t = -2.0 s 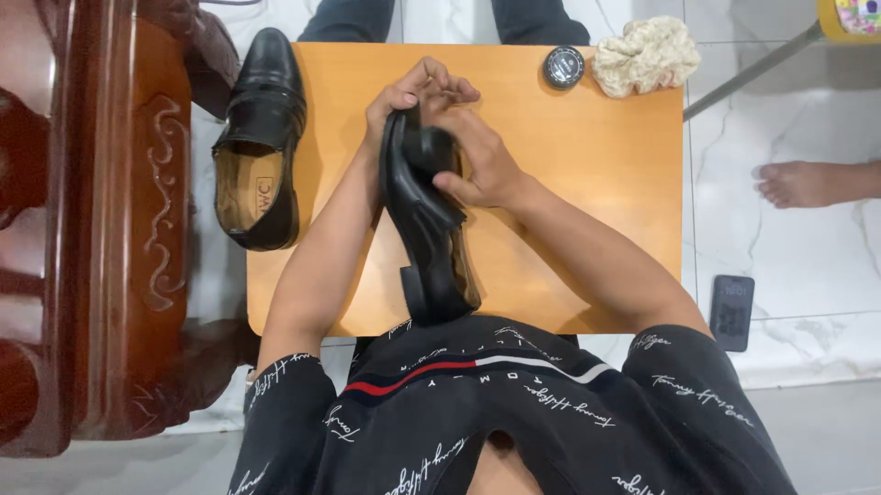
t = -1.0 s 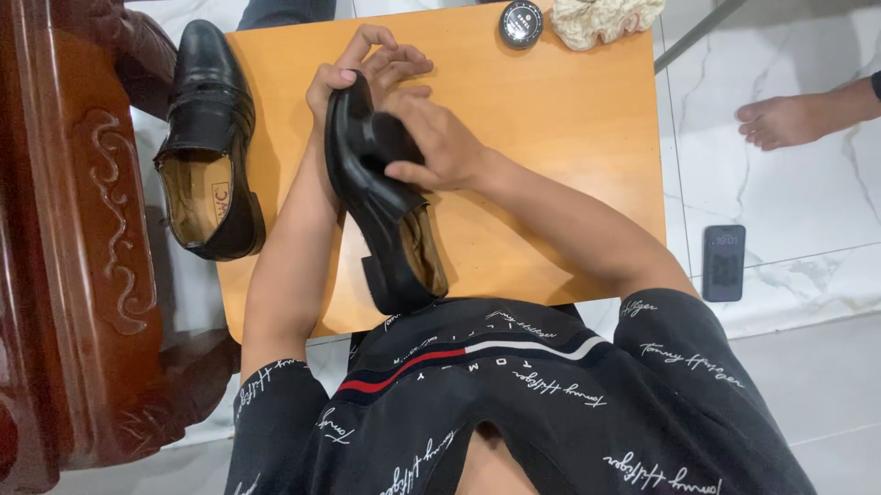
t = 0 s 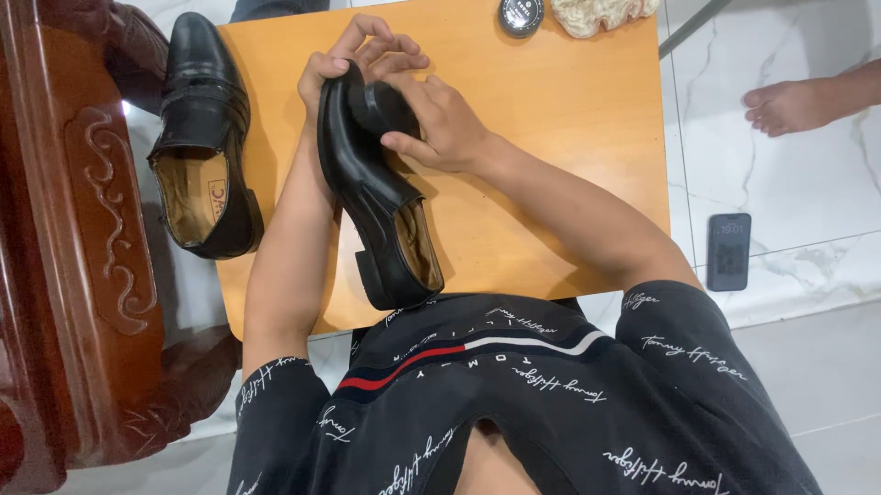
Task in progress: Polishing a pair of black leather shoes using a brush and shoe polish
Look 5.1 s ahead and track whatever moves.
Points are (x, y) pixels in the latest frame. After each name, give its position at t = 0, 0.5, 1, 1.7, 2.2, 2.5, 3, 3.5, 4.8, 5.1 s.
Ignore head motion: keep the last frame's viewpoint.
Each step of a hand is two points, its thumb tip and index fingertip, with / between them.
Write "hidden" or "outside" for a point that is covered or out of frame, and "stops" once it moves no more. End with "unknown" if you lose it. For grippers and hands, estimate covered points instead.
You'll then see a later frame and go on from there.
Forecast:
black leather shoe with LAVADO insole: (374, 193) (369, 193) (365, 192) (371, 194) (414, 194) (405, 204) (407, 214) (406, 235) (397, 212) (388, 193)
black shoe brush: (387, 110) (381, 102) (387, 96) (390, 96) (428, 68) (382, 151) (378, 170) (389, 184) (407, 168) (406, 216)
left hand: (347, 68)/(383, 41) (345, 67)/(383, 43) (346, 69)/(387, 40) (353, 62)/(390, 45) (397, 45)/(402, 68) (380, 42)/(401, 78) (399, 54)/(402, 89) stops
right hand: (384, 138)/(386, 77) (376, 130)/(377, 71) (375, 124)/(384, 65) (384, 118)/(386, 64) (442, 55)/(432, 60) (387, 189)/(350, 123) (396, 197)/(345, 161) (399, 227)/(349, 171) (423, 237)/(371, 182) (424, 265)/(373, 210)

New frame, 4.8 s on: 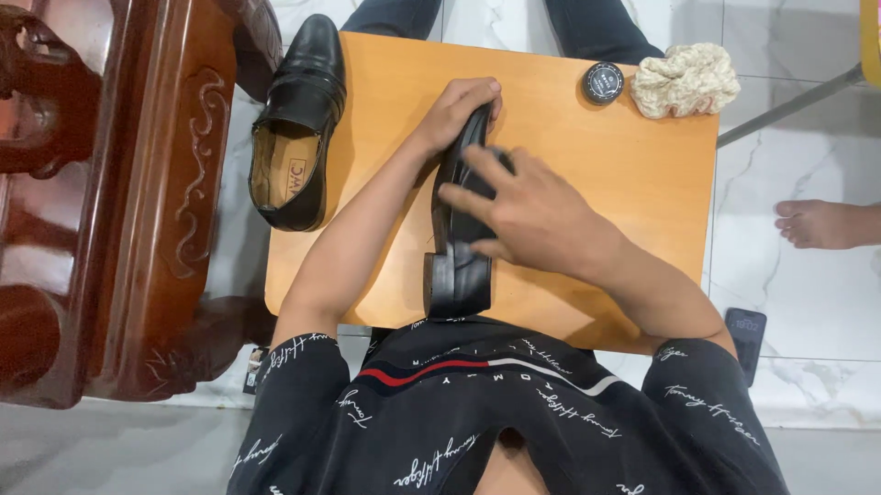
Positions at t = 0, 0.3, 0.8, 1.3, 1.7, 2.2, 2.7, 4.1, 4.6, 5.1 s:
black leather shoe with LAVADO insole: (454, 224) (451, 205) (465, 216) (457, 208) (463, 215) (457, 212) (451, 216) (446, 226) stops
black shoe brush: (482, 186) (470, 228) (477, 316) (476, 249) (468, 284) (473, 280) (485, 232) (482, 205) (473, 232) (480, 193)
left hand: (497, 86)/(490, 119) (498, 88)/(492, 119) (500, 88)/(492, 118) (501, 89)/(493, 119) (500, 92)/(487, 107) (499, 98)/(482, 110) (504, 106)/(489, 112) (499, 110)/(490, 112) stops
right hand: (477, 251)/(449, 190) (473, 277)/(444, 215) (505, 364)/(443, 324) (472, 255)/(452, 235) (486, 337)/(434, 286) (479, 329)/(435, 271) (484, 282)/(461, 218) (470, 252)/(466, 183) (477, 282)/(444, 216) (471, 244)/(459, 173)

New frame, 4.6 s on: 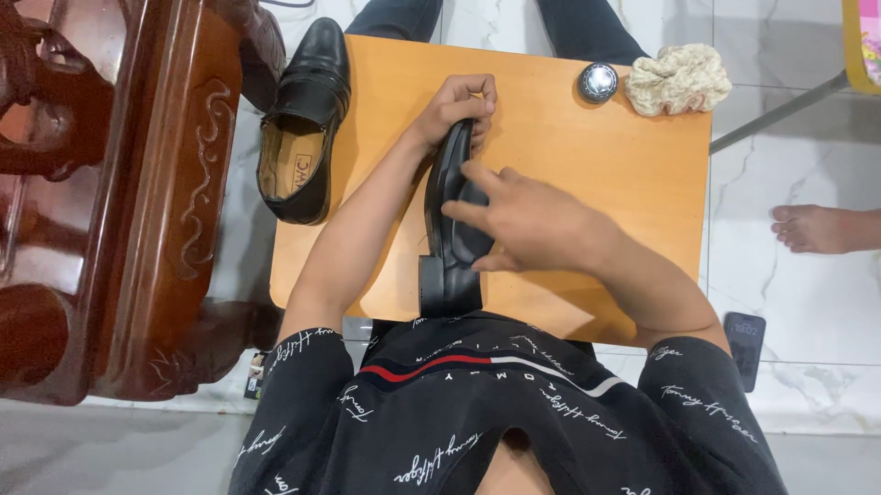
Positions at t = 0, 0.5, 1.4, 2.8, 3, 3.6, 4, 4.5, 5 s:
black leather shoe with LAVADO insole: (442, 223) (448, 220) (451, 214) (476, 175) (474, 175) (483, 184) (475, 181) (478, 181) (469, 174)
black shoe brush: (474, 223) (480, 185) (479, 153) (523, 134) (514, 140) (550, 119) (537, 124) (550, 114) (518, 137)
left hand: (495, 108)/(482, 112) (496, 112)/(489, 114) (480, 84)/(475, 96) (478, 127)/(500, 93) (472, 126)/(496, 93) (485, 133)/(509, 103) (484, 130)/(508, 100) (487, 129)/(509, 103) (466, 118)/(490, 131)
right hand: (478, 272)/(445, 207) (472, 235)/(460, 165) (470, 190)/(461, 127) (521, 150)/(552, 139) (506, 173)/(541, 141) (535, 139)/(563, 100) (528, 145)/(560, 95) (542, 133)/(572, 94) (509, 164)/(536, 111)

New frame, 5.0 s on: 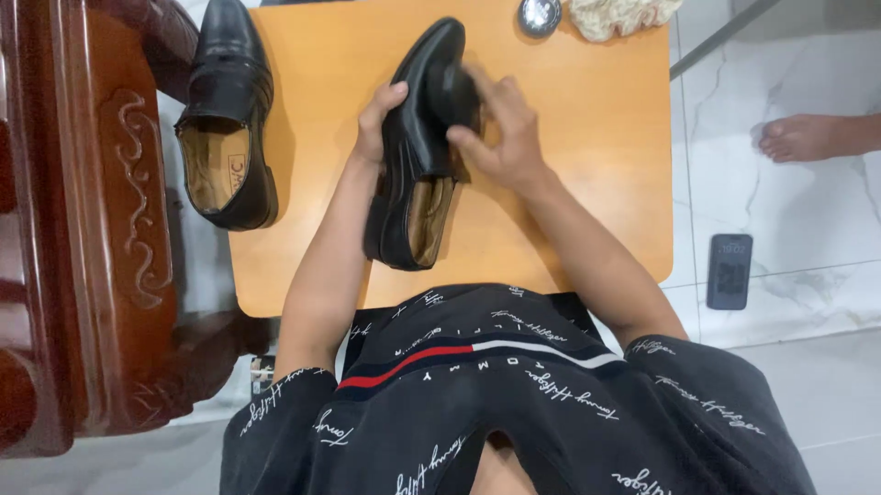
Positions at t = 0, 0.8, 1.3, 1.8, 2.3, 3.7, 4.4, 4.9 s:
black shoe brush: (456, 99) (463, 91) (453, 114) (465, 99) (465, 92) (464, 100) (459, 119) (452, 122)
left hand: (400, 86)/(431, 96) (392, 96)/(411, 57) (399, 97)/(421, 51) (407, 97)/(424, 79) (403, 94)/(434, 66) (407, 96)/(430, 89) (409, 96)/(428, 91) (409, 93)/(430, 81)
right hand: (452, 131)/(470, 66) (458, 116)/(474, 67) (446, 142)/(458, 79) (449, 124)/(465, 63) (460, 112)/(474, 50) (455, 124)/(467, 54) (448, 143)/(466, 108) (442, 146)/(459, 96)

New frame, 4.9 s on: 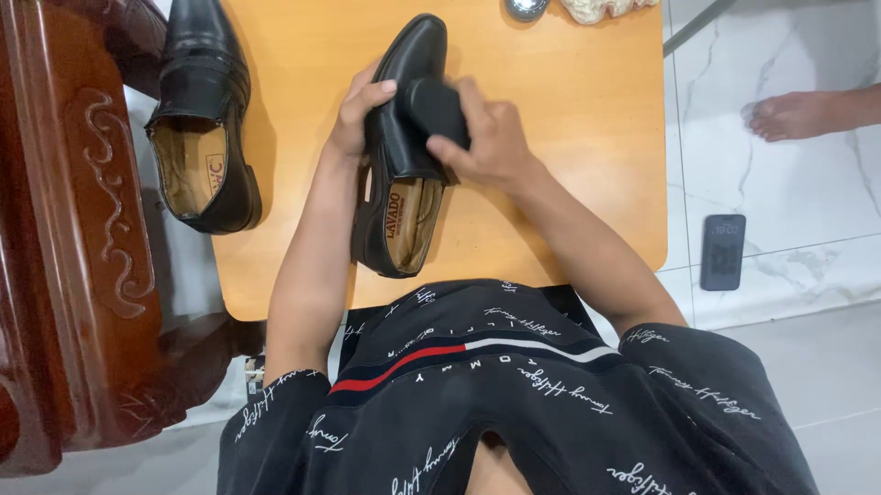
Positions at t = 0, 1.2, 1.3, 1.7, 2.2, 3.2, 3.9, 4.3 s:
black shoe brush: (438, 113) (443, 102) (455, 82) (453, 83) (445, 98) (450, 87) (455, 72) (458, 72)
left hand: (391, 84)/(413, 70) (391, 87)/(421, 60) (393, 86)/(423, 60) (393, 86)/(423, 58) (392, 86)/(422, 59) (393, 87)/(423, 54) (377, 86)/(410, 61) (376, 83)/(408, 66)
right hand: (428, 139)/(444, 85) (435, 129)/(451, 86) (446, 107)/(470, 82) (444, 108)/(468, 88) (437, 125)/(458, 92) (440, 115)/(469, 92) (450, 101)/(470, 33) (456, 96)/(474, 37)

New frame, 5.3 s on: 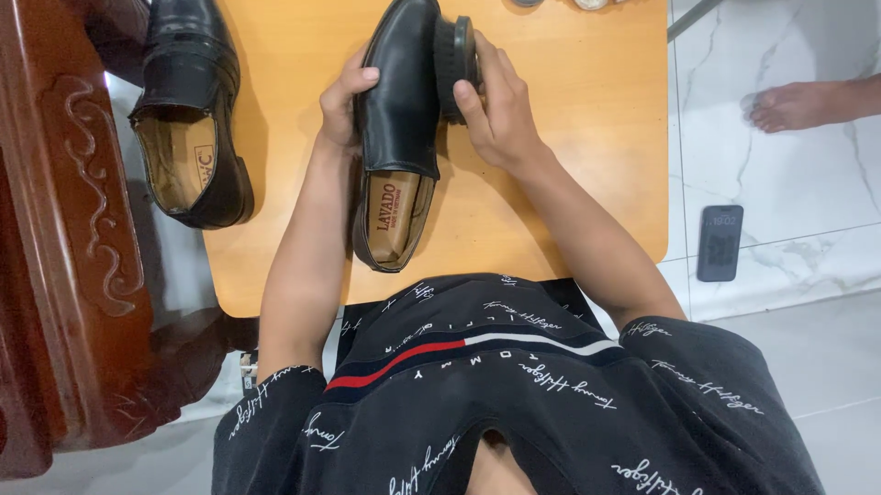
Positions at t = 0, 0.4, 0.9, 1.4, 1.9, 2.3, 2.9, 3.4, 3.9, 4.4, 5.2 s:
black shoe brush: (457, 63) (460, 61) (455, 66) (456, 68) (460, 67) (479, 61) (468, 64) stops
left hand: (373, 72)/(404, 52) (376, 73)/(411, 48) (371, 81)/(410, 42) (373, 88)/(408, 48) (379, 87)/(414, 49) (399, 88)/(425, 42) (390, 88)/(421, 33) (390, 86)/(420, 37) (391, 89)/(422, 41) stops
right hand: (462, 84)/(468, 32) (458, 82)/(469, 31) (457, 87)/(462, 38) (463, 80)/(456, 47) (456, 82)/(461, 46) (482, 58)/(472, 49) (475, 67)/(466, 43) (475, 58)/(459, 49) (478, 57)/(463, 54) (476, 56)/(463, 55) (477, 57)/(462, 43)

